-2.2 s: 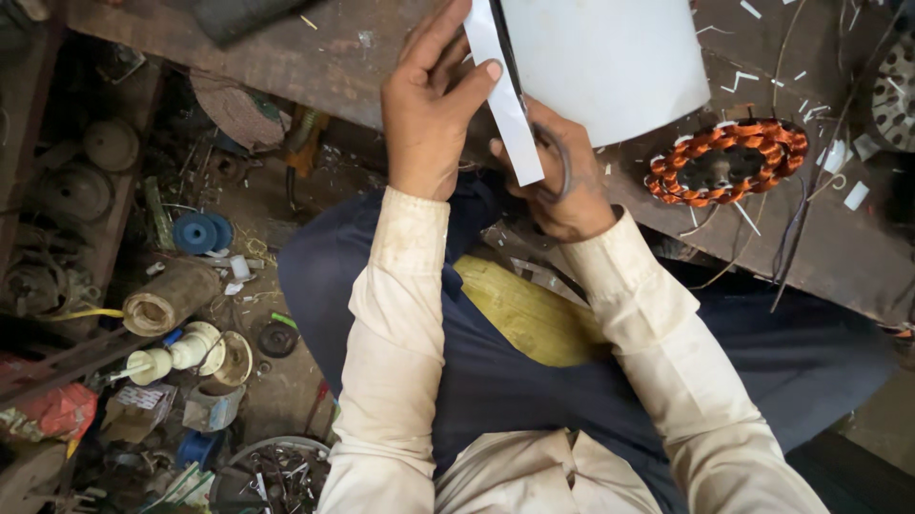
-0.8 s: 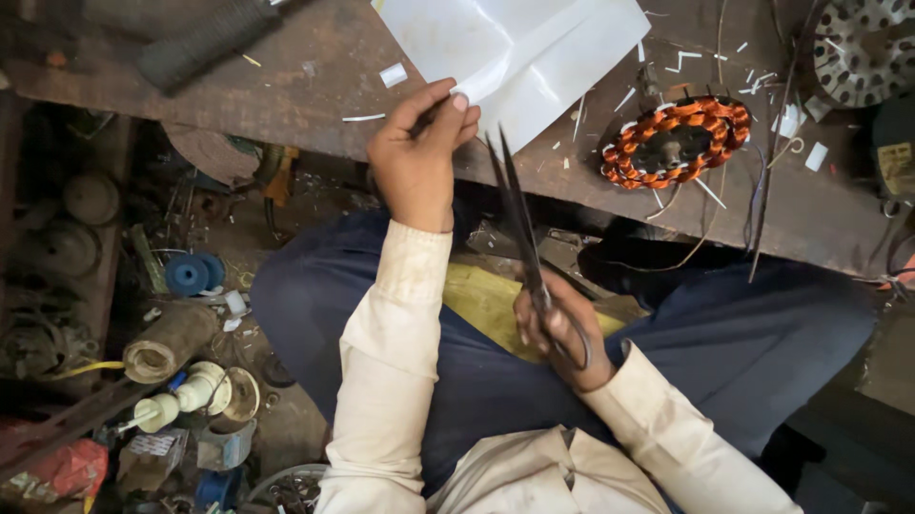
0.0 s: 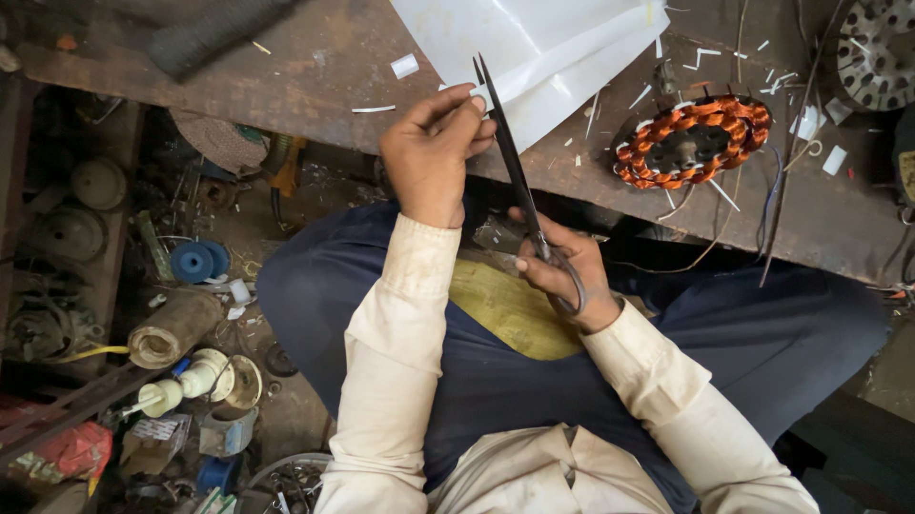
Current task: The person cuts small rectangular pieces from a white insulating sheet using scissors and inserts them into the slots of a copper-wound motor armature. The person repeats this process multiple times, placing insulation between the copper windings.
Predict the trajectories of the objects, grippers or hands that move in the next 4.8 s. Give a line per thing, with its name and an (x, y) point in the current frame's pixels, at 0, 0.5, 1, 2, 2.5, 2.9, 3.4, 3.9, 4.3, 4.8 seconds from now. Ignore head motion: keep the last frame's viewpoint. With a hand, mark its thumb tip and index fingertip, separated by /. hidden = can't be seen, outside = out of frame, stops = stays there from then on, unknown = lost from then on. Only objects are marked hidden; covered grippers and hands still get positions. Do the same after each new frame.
large metal scissors: (523, 193) (532, 197) (523, 206) (442, 162) (454, 127) stops
long white insulation strip: (572, 51) (576, 55) (571, 57) (588, 62) stops
small white insulation piece: hidden hidden hidden (379, 96) (550, 170) (689, 229) (729, 233) (715, 228) (712, 232) (710, 249)
left hand: (476, 104)/(474, 90) (473, 118)/(480, 88) (475, 127)/(469, 108) (383, 105)/(373, 74) (528, 172)/(525, 156) (669, 234)/(676, 215) (709, 233)/(713, 217) (704, 223)/(705, 215) (708, 231)/(712, 217) (703, 239)/(705, 235)
right hand: (520, 269)/(514, 213) (534, 278)/(518, 219) (523, 285)/(516, 226) (466, 214)/(479, 161) (555, 204)/(575, 157) (705, 239)/(727, 217) (746, 242)/(765, 231) (718, 239)/(739, 225) (714, 243)/(721, 234) (716, 254)/(727, 242)

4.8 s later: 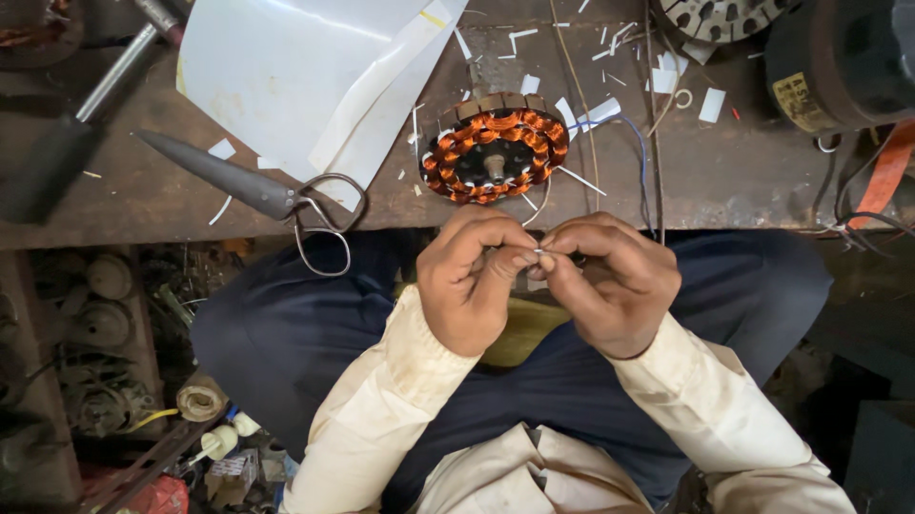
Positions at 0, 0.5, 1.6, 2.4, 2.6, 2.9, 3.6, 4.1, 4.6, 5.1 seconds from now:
copper-wound motor armature: (495, 153) (495, 153) (495, 153) (495, 153) (520, 149) (524, 153) (539, 189) stops
small white insulation piece: (539, 253) (574, 251) (527, 248) (549, 150) (536, 107) (529, 158) (540, 203) stops
left hand: (524, 247)/(526, 241) (524, 250)/(521, 229) (514, 249)/(512, 236) (486, 172)/(451, 159) (518, 144)/(490, 123) (492, 180)/(499, 163) (514, 210)/(514, 202) (520, 210)/(516, 203) (524, 213)/(519, 203) (527, 216)/(520, 208)
right hand: (555, 254)/(559, 239) (573, 256)/(592, 244) (538, 255)/(548, 237) (572, 154)/(573, 146) (557, 109)/(548, 92) (545, 168)/(529, 161) (545, 214)/(546, 215) (554, 213)/(560, 206) (545, 219)/(545, 217) (551, 210)/(551, 207)

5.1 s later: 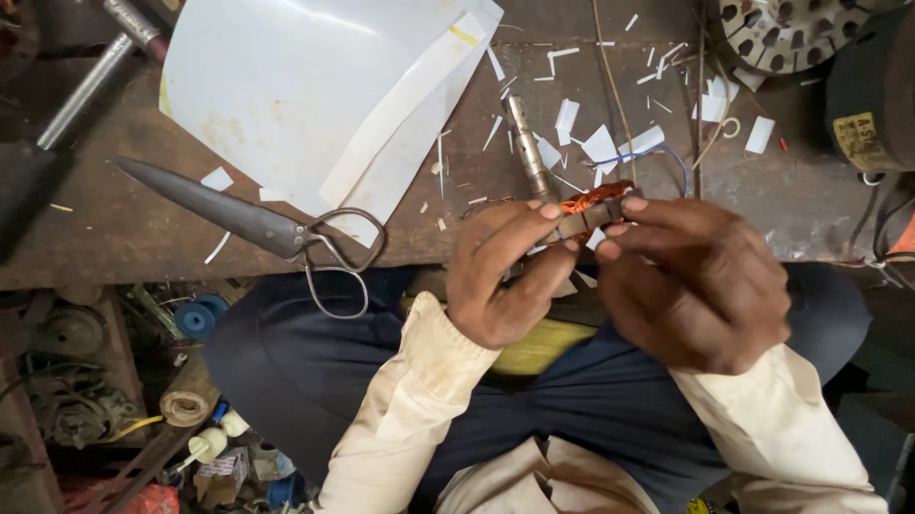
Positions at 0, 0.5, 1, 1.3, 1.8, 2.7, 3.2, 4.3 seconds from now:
copper-wound motor armature: (579, 220) (592, 216) (592, 213) (578, 201) (557, 202) (570, 258) (572, 271) (549, 255)
small white insulation piece: (596, 238) (604, 236) (593, 224) (587, 216) (577, 212) hidden hidden hidden
left hand: (567, 247)/(569, 246) (574, 252)/(580, 248) (588, 254)/(573, 255) (584, 240)/(536, 218) (560, 225)/(505, 207) (580, 336)/(589, 279) (586, 353)/(597, 302) (540, 296)/(557, 228)
right hand: (603, 249)/(611, 251) (619, 242)/(620, 247) (615, 232)/(605, 228) (601, 234)/(634, 191) (595, 221)/(616, 203) (600, 314)/(633, 298) (598, 327)/(632, 318) (581, 279)/(624, 247)

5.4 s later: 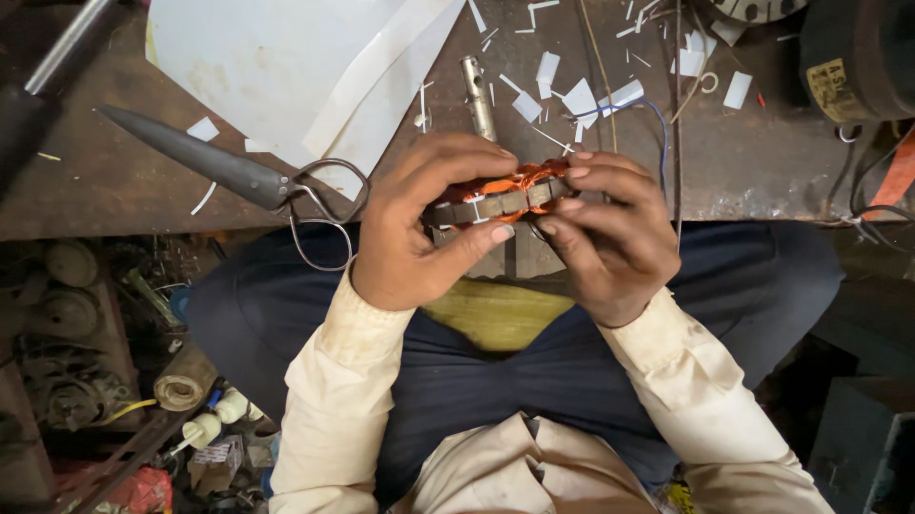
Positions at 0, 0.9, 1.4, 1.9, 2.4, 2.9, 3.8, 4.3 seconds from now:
copper-wound motor armature: (500, 197) (468, 180) (441, 181) (455, 184) (456, 194) (469, 165) (470, 160) (463, 144)
left hand: (506, 224)/(504, 165) (486, 210)/(454, 140) (437, 196)/(436, 143) (465, 208)/(458, 153) (469, 215)/(466, 165) (462, 187)/(436, 161) (471, 184)/(457, 175) (452, 168)/(453, 159)
right hand: (541, 221)/(572, 207) (552, 249)/(559, 253) (481, 184)/(498, 166) (486, 197)/(508, 177) (490, 199)/(514, 184) (494, 181)/(510, 178) (476, 199)/(504, 175) (484, 170)/(498, 155)

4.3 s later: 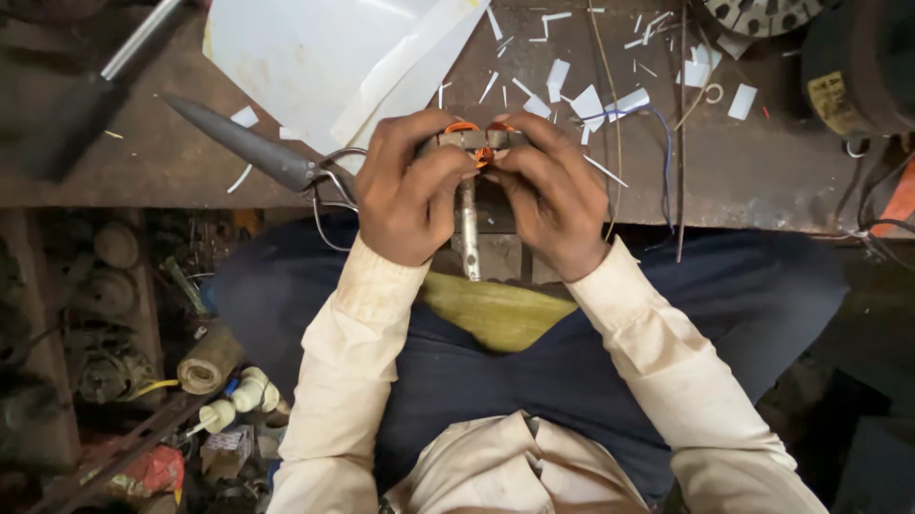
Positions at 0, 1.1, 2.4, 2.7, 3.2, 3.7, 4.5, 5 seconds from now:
large metal scissors: (280, 164) (280, 164) (433, 273) (419, 272) (372, 209) (361, 201) (376, 214) (383, 213)
long white insulation strip: (400, 63) (400, 63) (390, 44) (412, 80) (395, 74) (407, 73) (396, 76) (407, 72)
copper-wound motor armature: (475, 143) (513, 127) stops
left hand: (463, 164)/(464, 154) (244, 78)/(218, 59) (357, 113)/(335, 95) (337, 118)/(334, 109) (316, 126)/(314, 96) (331, 128)/(332, 118) (315, 132)/(311, 106) (326, 136)/(323, 120)
right hand: (493, 168)/(506, 153) (625, 191)/(631, 166) (457, 323)/(472, 268) (467, 342)/(455, 282) (408, 279)/(411, 228) (405, 276)/(403, 223) (418, 286)/(410, 229) (426, 283)/(414, 227)

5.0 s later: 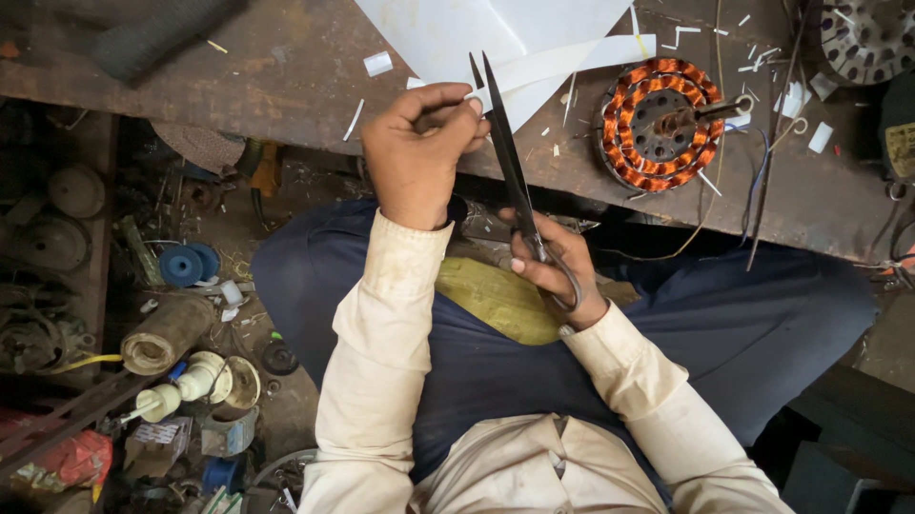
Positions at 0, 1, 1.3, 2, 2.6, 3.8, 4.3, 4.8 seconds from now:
large metal scissors: (516, 188) (524, 183) (494, 133) (501, 165) stops
small white insulation piece: hidden (476, 99) (432, 79) (455, 82) (459, 83) (459, 65) (453, 69) (447, 75)
left hand: (472, 105)/(469, 90) (468, 104)/(462, 88) (433, 96)/(407, 66) (441, 85)/(433, 76) (449, 88)/(442, 75) (457, 83)/(444, 57) (447, 82)/(438, 60) (442, 86)/(434, 62)
right hand: (516, 268)/(505, 213) (515, 259)/(511, 207) (495, 209)/(533, 156) (510, 265)/(500, 198) stops

